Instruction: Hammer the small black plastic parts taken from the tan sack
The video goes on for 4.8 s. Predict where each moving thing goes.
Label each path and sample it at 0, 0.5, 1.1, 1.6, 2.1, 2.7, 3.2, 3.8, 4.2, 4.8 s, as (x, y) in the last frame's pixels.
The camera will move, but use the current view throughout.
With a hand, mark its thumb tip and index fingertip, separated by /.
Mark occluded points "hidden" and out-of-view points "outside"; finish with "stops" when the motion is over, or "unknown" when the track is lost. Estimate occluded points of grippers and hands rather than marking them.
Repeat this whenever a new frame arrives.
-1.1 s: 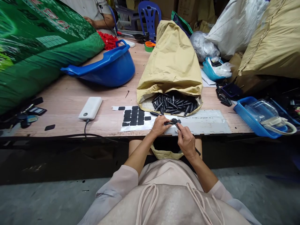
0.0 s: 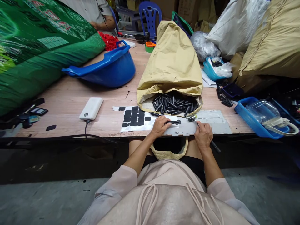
small mallet with black handle: (202, 131) (202, 131) (202, 131) (201, 131) (199, 128) (186, 133) (181, 134) (180, 134) (181, 133) (195, 131)
black plastic tube part: (172, 122) (172, 122) (175, 146) hidden hidden hidden hidden hidden hidden hidden
black plastic tube part: (155, 114) (155, 114) (155, 114) (155, 115) (153, 118) (171, 124) stops
left hand: (170, 123)/(171, 122) (169, 122)/(171, 123) (173, 148)/(175, 144) (152, 116)/(153, 112) (153, 121)/(153, 119) (170, 126)/(169, 123) stops
right hand: (199, 127)/(196, 122) (197, 126)/(196, 121) (197, 126)/(196, 121) (197, 126)/(196, 121) (200, 132)/(201, 127) (188, 142)/(187, 135) (183, 141)/(181, 134) (183, 141)/(180, 134) (185, 140)/(183, 133) (197, 138)/(197, 130)

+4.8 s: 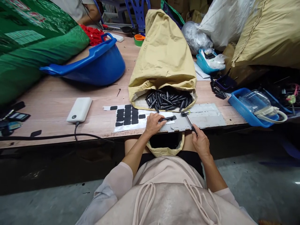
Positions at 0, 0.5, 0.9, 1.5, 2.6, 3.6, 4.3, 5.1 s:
small mallet with black handle: (191, 126) (192, 126) (191, 126) (190, 125) (191, 125) (192, 124) (176, 130) (179, 128)
black plastic tube part: (166, 119) (176, 142) hidden hidden hidden hidden hidden hidden
left hand: (165, 121)/(165, 119) (172, 142)/(173, 140) (166, 146)/(163, 144) (165, 155)/(167, 157) (199, 190)/(204, 173) (166, 121)/(166, 118) stops
right hand: (193, 133)/(192, 124) (193, 133)/(192, 124) (193, 133)/(192, 124) (193, 133)/(192, 124) (193, 133)/(192, 124) (191, 132)/(193, 124) (178, 138)/(176, 128) (181, 136)/(180, 127)

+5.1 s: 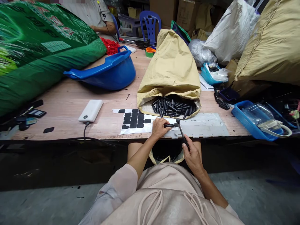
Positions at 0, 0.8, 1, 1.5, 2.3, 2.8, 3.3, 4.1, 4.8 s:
small mallet with black handle: (183, 135) (191, 134) (191, 134) (191, 134) (190, 135) (192, 135) (179, 137) (182, 136) (189, 136)
black plastic tube part: (170, 126) (171, 128) (178, 149) hidden hidden hidden hidden hidden hidden
black plastic tube part: (161, 112) (161, 112) (161, 112) (161, 112) (161, 115) (171, 126) stops
left hand: (170, 128)/(170, 125) (173, 130)/(171, 129) (178, 150)/(178, 148) (172, 136)/(171, 138) (161, 118)/(160, 117) (171, 127)/(170, 126) stops
right hand: (184, 144)/(183, 134) (191, 144)/(192, 134) (191, 144)/(191, 134) (192, 144)/(191, 134) (191, 144)/(191, 134) (191, 144)/(192, 135) (182, 148)/(181, 137) (184, 147)/(183, 137) (189, 146)/(190, 136)

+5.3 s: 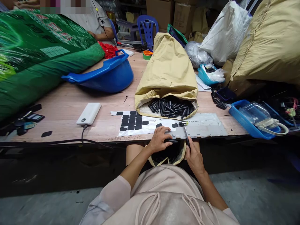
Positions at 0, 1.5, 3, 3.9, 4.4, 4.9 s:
small mallet with black handle: (187, 136) (186, 136) (176, 139) (186, 136) (191, 137) (190, 137)
black plastic tube part: hidden (166, 117) (167, 126) (169, 125) (170, 125) (174, 139)
left hand: (171, 143)/(171, 140) (164, 120)/(163, 114) (168, 129)/(168, 126) (168, 127)/(168, 126) (166, 123)/(166, 129) (171, 138)/(170, 138)
right hand: (188, 146)/(188, 137) (188, 147)/(188, 137) (178, 151)/(177, 140) (185, 147)/(187, 138) (188, 147)/(191, 139) (188, 146)/(190, 139)

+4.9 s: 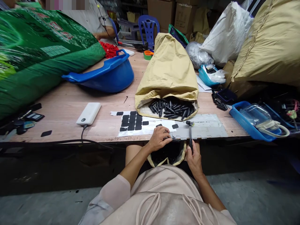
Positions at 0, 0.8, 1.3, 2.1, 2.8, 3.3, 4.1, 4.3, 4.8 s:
small mallet with black handle: (190, 137) (190, 137) (190, 137) (180, 140) (178, 141) (189, 140) stops
black plastic tube part: (161, 113) (161, 113) (170, 128) (169, 128) (168, 128) (169, 127) (174, 146) hidden hidden
left hand: (171, 138)/(170, 139) (161, 115)/(159, 116) (167, 130)/(167, 129) (167, 130)/(167, 128) (167, 130)/(168, 128) (167, 129)/(167, 128) (172, 147)/(172, 144) (172, 146)/(172, 139) (154, 110)/(152, 111)
right hand: (189, 147)/(190, 140) (189, 147)/(191, 139) (189, 147)/(190, 139) (180, 153)/(181, 142) (180, 152)/(180, 141) (187, 148)/(187, 142) (187, 145)/(184, 146) stops

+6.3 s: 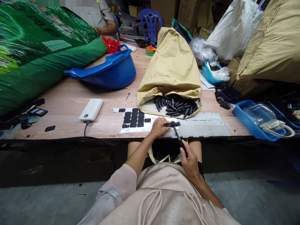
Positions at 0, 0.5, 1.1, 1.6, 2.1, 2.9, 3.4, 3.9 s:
small mallet with black handle: (180, 139) (181, 139) (190, 140) stops
black plastic tube part: (169, 124) (170, 125) (171, 124) (170, 126) (170, 135) hidden hidden hidden
black plastic tube part: hidden hidden hidden hidden hidden (156, 105) (161, 112) (169, 122)
left hand: (170, 127)/(171, 125) (170, 127)/(171, 124) (171, 127)/(171, 125) (169, 128)/(169, 125) (172, 139)/(172, 136) (158, 108)/(156, 109) (162, 115)/(161, 113) (168, 124)/(169, 122)
right hand: (181, 149)/(181, 140) (182, 148)/(182, 139) (189, 144)/(188, 143) (189, 144)/(186, 143) stops

